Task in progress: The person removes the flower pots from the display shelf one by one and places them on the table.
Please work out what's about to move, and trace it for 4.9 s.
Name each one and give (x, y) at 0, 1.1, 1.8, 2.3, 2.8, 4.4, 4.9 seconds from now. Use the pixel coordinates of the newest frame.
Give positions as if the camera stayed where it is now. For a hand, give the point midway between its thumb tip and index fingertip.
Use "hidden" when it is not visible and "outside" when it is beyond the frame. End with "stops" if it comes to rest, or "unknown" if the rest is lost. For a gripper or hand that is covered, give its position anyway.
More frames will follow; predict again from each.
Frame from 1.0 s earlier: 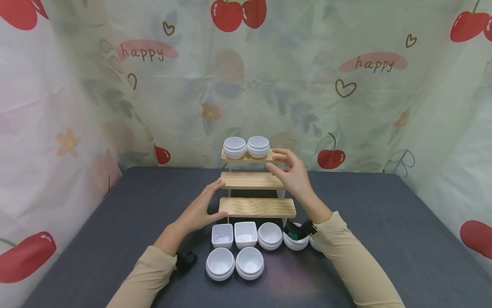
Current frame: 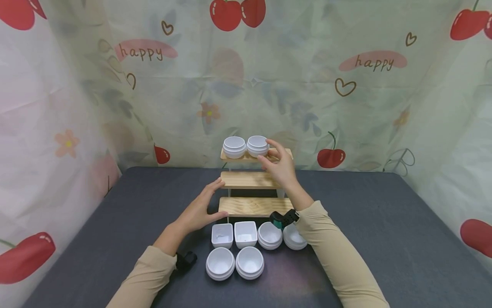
round white flower pot: (258, 146) (260, 146) (262, 148) (263, 152) (263, 156) (267, 172) (267, 178)
right hand: (261, 148) (263, 147) (266, 150) (268, 154) (269, 158) (273, 175) (273, 181)

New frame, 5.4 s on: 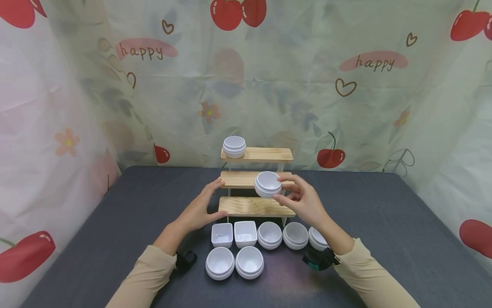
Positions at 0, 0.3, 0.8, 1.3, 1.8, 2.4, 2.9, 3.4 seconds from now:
round white flower pot: (268, 184) (269, 188) (272, 195) (273, 201) (275, 207) (276, 214) (277, 220) (278, 226)
right hand: (275, 188) (277, 193) (279, 198) (281, 204) (283, 209) (285, 216) (286, 222) (286, 227)

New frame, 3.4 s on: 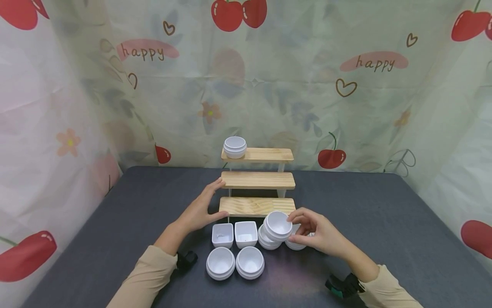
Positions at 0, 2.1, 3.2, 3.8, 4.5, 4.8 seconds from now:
round white flower pot: (278, 226) (279, 252) (279, 258) (279, 260) stops
right hand: (287, 227) (289, 250) (289, 258) stops

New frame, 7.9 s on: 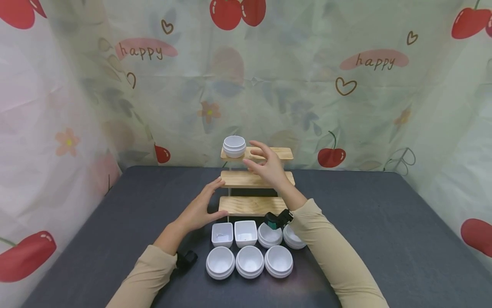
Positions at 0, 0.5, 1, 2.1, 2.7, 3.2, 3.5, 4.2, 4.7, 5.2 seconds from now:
round white flower pot: (234, 146) (234, 146) (234, 146) (240, 145) (246, 148) (250, 153) (251, 155) (257, 160) (263, 166) (269, 172)
right hand: (247, 151) (240, 148) (239, 147) (244, 148) (251, 150) (255, 155) (257, 158) (263, 163) (270, 170) (276, 177)

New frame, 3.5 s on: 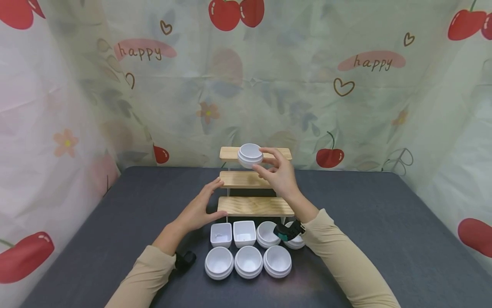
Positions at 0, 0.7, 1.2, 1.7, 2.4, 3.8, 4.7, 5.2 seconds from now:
round white flower pot: (250, 156) (255, 160) (262, 167) (268, 172) (277, 181) (292, 208) (296, 222) (300, 230)
right hand: (256, 158) (261, 163) (268, 171) (274, 177) (284, 185) (300, 210) (305, 221) (308, 229)

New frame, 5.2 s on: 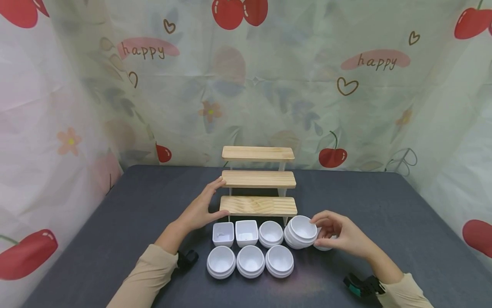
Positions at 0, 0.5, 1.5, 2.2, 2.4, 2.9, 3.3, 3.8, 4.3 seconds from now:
round white flower pot: (302, 230) (305, 237) (308, 248) (309, 255) (309, 256) (310, 257) (309, 258) (309, 260) hidden
right hand: (310, 229) (313, 235) (317, 245) (318, 250) (318, 252) (320, 254) (319, 257) (319, 259) unknown

